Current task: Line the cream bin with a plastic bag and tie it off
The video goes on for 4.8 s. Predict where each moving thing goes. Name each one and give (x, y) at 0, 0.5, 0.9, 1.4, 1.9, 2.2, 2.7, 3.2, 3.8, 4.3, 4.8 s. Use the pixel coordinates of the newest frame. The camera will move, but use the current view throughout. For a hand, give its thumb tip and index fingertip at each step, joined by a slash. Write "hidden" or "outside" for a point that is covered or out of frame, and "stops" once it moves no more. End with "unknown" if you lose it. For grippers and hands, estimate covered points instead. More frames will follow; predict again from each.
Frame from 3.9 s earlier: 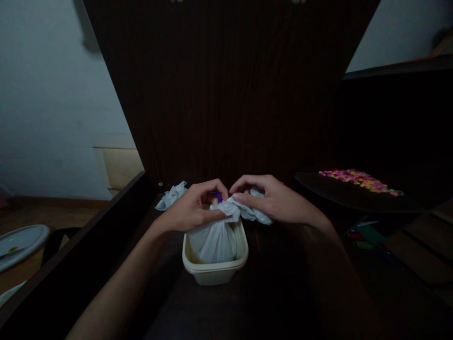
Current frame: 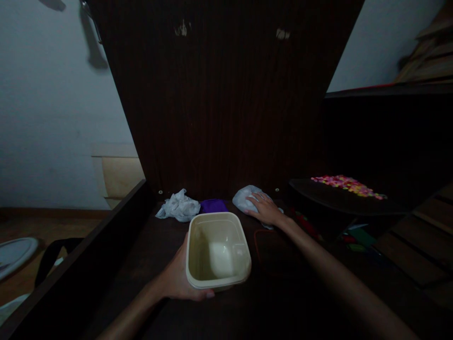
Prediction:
cream plastic bin: (218, 251) (231, 286) (236, 288) (236, 288) (236, 289) (236, 288) (226, 267) (221, 255) (223, 251) (228, 261) (227, 262)
purple cloth: (214, 207) (214, 207) (211, 207) (209, 207) (210, 205) (214, 204) (236, 193) (245, 245) (219, 283) (230, 271) (230, 261)
left hand: (212, 299)/(203, 226) (211, 328)/(211, 240) (211, 326)/(211, 244) (211, 334)/(212, 244) (212, 331)/(212, 241) (211, 326)/(212, 240) (214, 296)/(206, 230) (215, 268)/(208, 221) (216, 267)/(203, 223) (220, 274)/(210, 234) (222, 274)/(210, 237)
right hand: (246, 211)/(245, 199) (235, 206)/(234, 200) (207, 222)/(212, 213) (209, 214)/(213, 211) (206, 214)/(209, 210) (216, 193)/(218, 191) (242, 182)/(236, 181) (240, 217)/(232, 206) (215, 273)/(212, 267) outside/(207, 274) outside/(218, 300)

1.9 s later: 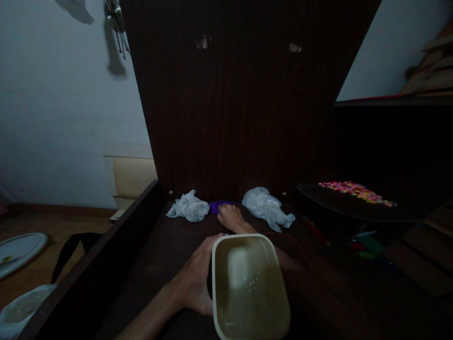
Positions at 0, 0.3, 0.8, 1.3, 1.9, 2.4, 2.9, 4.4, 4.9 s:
cream plastic bin: (249, 286) (249, 285) (239, 263) (232, 252) (235, 249) (241, 258) (240, 258) (242, 262) (243, 263)
purple cloth: (220, 206) (224, 205) (249, 194) (272, 237) (235, 278) (246, 267) (243, 259) hidden (252, 281)
left hand: (225, 327)/(225, 240) (223, 323)/(224, 239) (227, 293)/(219, 229) (226, 267)/(220, 221) (227, 266)/(217, 222) (231, 273)/(224, 233) (234, 273)/(224, 235) (233, 279)/(229, 241) (232, 276)/(229, 237)
right hand: (215, 215)/(217, 211) (224, 194)/(226, 192) (253, 185)/(247, 183) (258, 215)/(248, 206) (227, 270)/(224, 266) outside/(219, 272) (227, 339)/(228, 299) outside/(227, 291) outside/(237, 278)

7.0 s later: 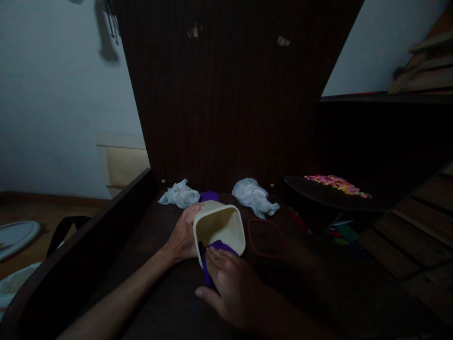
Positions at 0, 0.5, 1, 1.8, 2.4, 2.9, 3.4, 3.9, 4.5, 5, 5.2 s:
purple cloth: (216, 253) (205, 247) (219, 244) (223, 249) (213, 245) (205, 241) (218, 254) (221, 254) (225, 254) (217, 253) (214, 252)
left hand: (212, 244)/(201, 209) (211, 234)/(195, 206) (209, 248)/(196, 205) (211, 248)/(205, 209) (212, 253)/(207, 215) (210, 244)/(205, 213) (211, 251)/(205, 211) (212, 250)/(207, 215) (213, 254)/(210, 214) (211, 251)/(207, 216) (210, 249)/(207, 217)
right hand: (196, 293)/(200, 255) (204, 264)/(197, 238) (217, 257)/(207, 248) (218, 298)/(216, 250) (203, 305)/(209, 257) (174, 305)/(184, 241) (214, 326)/(211, 255) (195, 308)/(202, 266) (223, 287)/(215, 259) (195, 316)/(202, 267) (200, 276)/(194, 255)

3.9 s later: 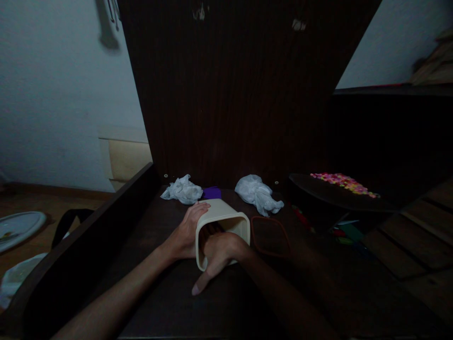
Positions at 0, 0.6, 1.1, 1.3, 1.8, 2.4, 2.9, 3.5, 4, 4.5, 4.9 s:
cream plastic bin: (222, 231) (223, 233) (220, 233) (221, 233) (225, 234) (220, 231) (222, 230) (221, 230) (220, 226) (223, 218) (214, 220)
purple cloth: (224, 251) (227, 251) (219, 249) (216, 249) (224, 241) (216, 244) (225, 246) (202, 257) (204, 253) (204, 241) (216, 241)
left hand: (214, 247)/(210, 212) (215, 251)/(213, 211) (213, 248)/(210, 213) (212, 246)/(211, 214) (216, 250)/(216, 215) (211, 243)/(209, 210) (215, 245)/(209, 208) (211, 238)/(206, 209) (208, 232)/(201, 205) (209, 232)/(200, 204) (210, 241)/(197, 200)
right hand: (197, 304)/(204, 262) (225, 283)/(217, 255) (197, 312)/(204, 263) (202, 272)/(196, 250) (215, 290)/(213, 237) (199, 268)/(193, 245) (216, 300)/(219, 247) (196, 277)/(197, 238) (202, 262)/(194, 240) (210, 252)/(200, 231) (216, 252)/(206, 243)

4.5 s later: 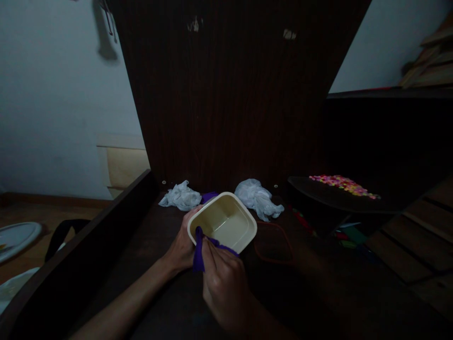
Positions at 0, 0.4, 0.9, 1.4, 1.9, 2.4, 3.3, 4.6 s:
cream plastic bin: (222, 225) (214, 227) (211, 234) (216, 237) (220, 239) (218, 238) (220, 241) (222, 242)
purple cloth: (203, 250) (215, 250) (216, 253) (222, 254) (225, 252) (213, 268) hidden (221, 245)
left hand: (209, 241)/(199, 211) (209, 249)/(195, 207) (208, 259)/(199, 207) (210, 255)/(203, 211) (215, 256)/(209, 216) (211, 257)/(205, 215) (213, 252)/(208, 216) (214, 252)/(211, 218)
right hand: (210, 262)/(199, 239) (216, 262)/(205, 252) (215, 262)/(210, 258) (224, 271)/(217, 252) (224, 287)/(217, 252) (212, 314)/(200, 258) unknown

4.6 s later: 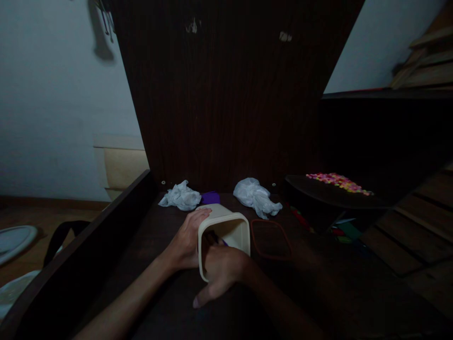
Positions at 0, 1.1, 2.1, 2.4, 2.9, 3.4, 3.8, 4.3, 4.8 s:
purple cloth: (222, 243) (226, 246) hidden hidden (227, 255) (220, 254) (225, 255) (219, 265) (222, 255)
left hand: (215, 250)/(212, 216) (215, 254)/(213, 217) (213, 247)/(214, 220) (213, 246)/(213, 218) (215, 252)/(213, 213) (216, 256)/(217, 219) (217, 258)/(214, 218) stops
right hand: (195, 306)/(194, 256) (200, 290)/(200, 255) unknown

